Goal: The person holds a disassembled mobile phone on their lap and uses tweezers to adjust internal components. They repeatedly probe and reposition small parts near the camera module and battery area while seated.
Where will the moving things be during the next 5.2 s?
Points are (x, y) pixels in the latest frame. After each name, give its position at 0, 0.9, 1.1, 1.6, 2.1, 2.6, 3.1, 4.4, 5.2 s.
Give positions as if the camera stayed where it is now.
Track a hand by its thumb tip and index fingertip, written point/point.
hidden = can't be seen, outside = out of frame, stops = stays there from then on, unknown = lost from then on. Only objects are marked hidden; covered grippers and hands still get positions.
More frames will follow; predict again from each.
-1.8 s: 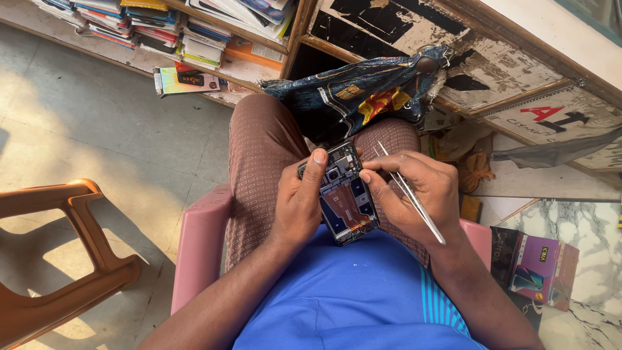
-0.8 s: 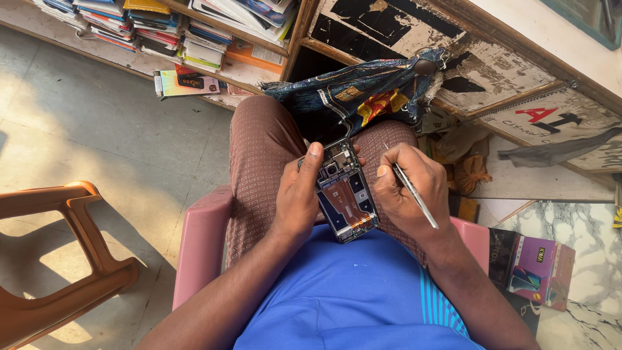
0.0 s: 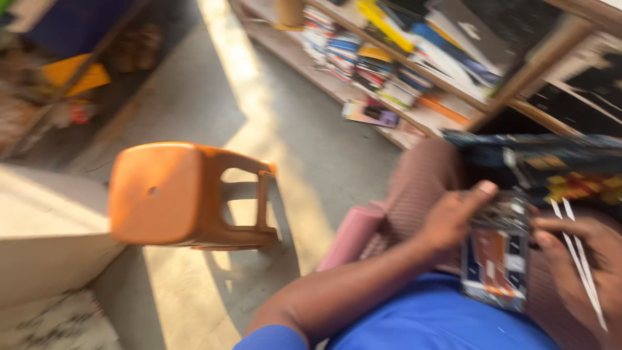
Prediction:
disassembled mobile phone: (496, 251) (488, 214) (474, 188) (479, 172) (484, 155) (470, 207) (485, 234) (476, 232) (477, 234)
metal tweezers: (581, 264) hidden hidden hidden hidden (579, 280) (576, 330) (550, 330) (556, 327)
left hand: (489, 185)/(500, 210) (480, 180)/(489, 208) (493, 193)/(492, 194) (476, 180)/(486, 194) (445, 175)/(478, 156) (400, 177)/(475, 173) (431, 186)/(495, 198) (424, 188)/(489, 200) (426, 188)/(497, 202)

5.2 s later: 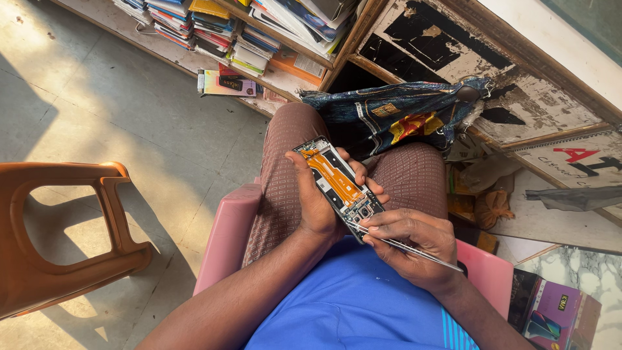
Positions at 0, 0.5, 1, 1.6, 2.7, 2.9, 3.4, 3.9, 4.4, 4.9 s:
metal tweezers: (406, 248) (400, 253) (409, 247) (402, 254) (409, 246) (407, 248) (403, 253) (410, 246) (417, 240) (409, 246)
right hand: (369, 242)/(372, 232) (365, 244)/(366, 236) (370, 241)/(373, 231) (367, 247)/(369, 238) (371, 242)/(375, 233) (370, 246)/(374, 235) (368, 245)/(369, 237) (374, 239)/(378, 232) (379, 235)/(386, 228) (373, 242)/(376, 234)

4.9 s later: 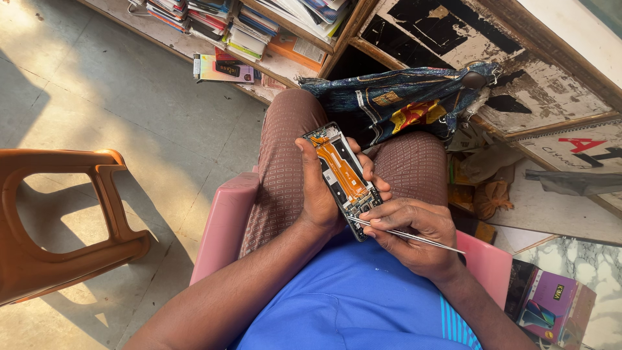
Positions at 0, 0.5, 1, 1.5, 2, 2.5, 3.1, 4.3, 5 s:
disassembled mobile phone: (343, 180) (344, 179) (345, 181) (350, 187) (346, 185) (350, 190) (342, 183) (343, 188) (316, 173)
metal tweezers: (408, 236) (411, 238) (423, 227) (445, 205) (445, 202) (429, 202) (412, 204) hidden hidden
left hand: (294, 142)/(357, 145) (294, 141)/(357, 143) (298, 141)/(361, 149) (309, 145)/(374, 156) (304, 143)/(367, 150) (311, 141)/(365, 155) (310, 135)/(352, 151) (324, 134)/(359, 160) (279, 126)/(329, 144)
right hand: (372, 232)/(375, 224) (374, 231)/(377, 224) (386, 214)/(396, 210) (411, 192)/(420, 185) (414, 190)/(421, 183) (401, 185)/(407, 178) (388, 184)/(394, 177) (396, 194)/(388, 191) (371, 160)/(372, 144)

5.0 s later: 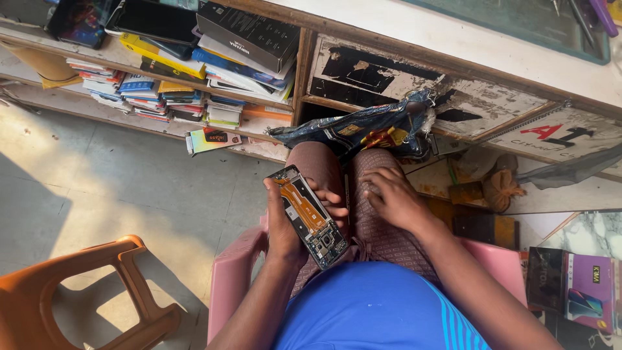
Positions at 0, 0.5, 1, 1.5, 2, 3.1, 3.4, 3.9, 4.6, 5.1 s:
metal tweezers: hidden hidden hidden hidden (447, 167) (379, 279) (378, 285) (376, 283) (371, 283) (373, 278)
left hand: (264, 184)/(314, 186) (261, 189)/(314, 190) (257, 185)/(315, 184) (245, 186)/(316, 178) (252, 192)/(325, 177) (249, 203)/(317, 181) (247, 204)/(318, 178) (252, 202)/(318, 178) stops
right hand: (359, 189)/(357, 173) (340, 216)/(337, 203) (348, 208)/(352, 209) (354, 187)/(347, 178) (445, 177)/(429, 166) (345, 274)/(342, 259) (341, 277)/(341, 266) (338, 272)/(337, 262) stops

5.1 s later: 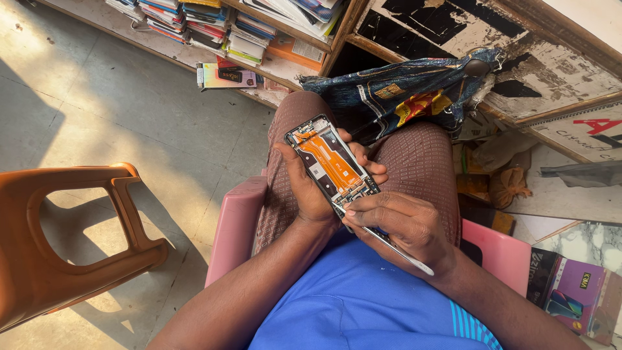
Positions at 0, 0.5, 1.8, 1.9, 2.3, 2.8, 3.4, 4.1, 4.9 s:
disassembled mobile phone: (333, 172) (337, 171) (341, 173) (340, 172) (341, 171) (339, 172) (355, 178) stops
metal tweezers: (387, 242) (393, 240) (398, 245) (399, 244) (396, 248) (393, 242) (451, 205) (406, 197) (363, 190)
left hand: (274, 146)/(346, 133) (276, 145)/(350, 132) (280, 143)/(357, 134) (281, 143)/(357, 134) (281, 144)/(357, 134) (281, 143)/(356, 135) (304, 132)/(378, 143) (313, 133)/(383, 146) (323, 126)/(378, 150)
right hand: (348, 227)/(352, 218) (354, 229)/(358, 214) (355, 230)/(361, 219) (355, 231)/(361, 220) (352, 229)/(357, 221) (350, 228)/(356, 217) (412, 203)/(418, 173) (407, 191)/(407, 160) (376, 200)/(372, 183)

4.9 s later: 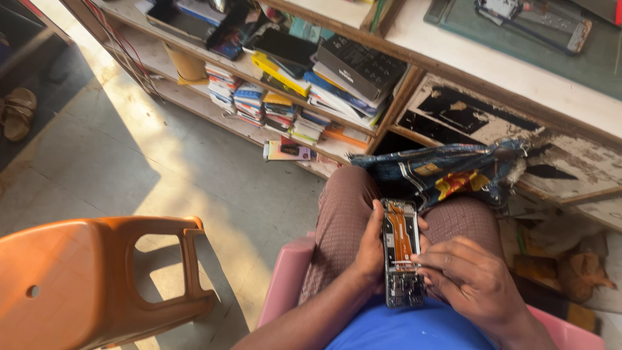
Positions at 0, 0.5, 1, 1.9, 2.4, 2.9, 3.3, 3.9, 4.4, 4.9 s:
metal tweezers: (408, 262) (407, 274) (407, 278) (404, 278) (404, 277) (402, 277) stops
left hand: (371, 200)/(424, 225) (375, 206)/(428, 230) (377, 207)/(429, 232) (380, 208)/(429, 236) stops
right hand: (421, 273)/(417, 256) (423, 285)/(418, 269) (422, 283)/(418, 272) (423, 289)/(415, 272) (420, 287)/(416, 276) (421, 285)/(413, 268) (414, 287)/(412, 273) (426, 285)/(409, 264) (414, 284)/(414, 272) (422, 285)/(409, 267)

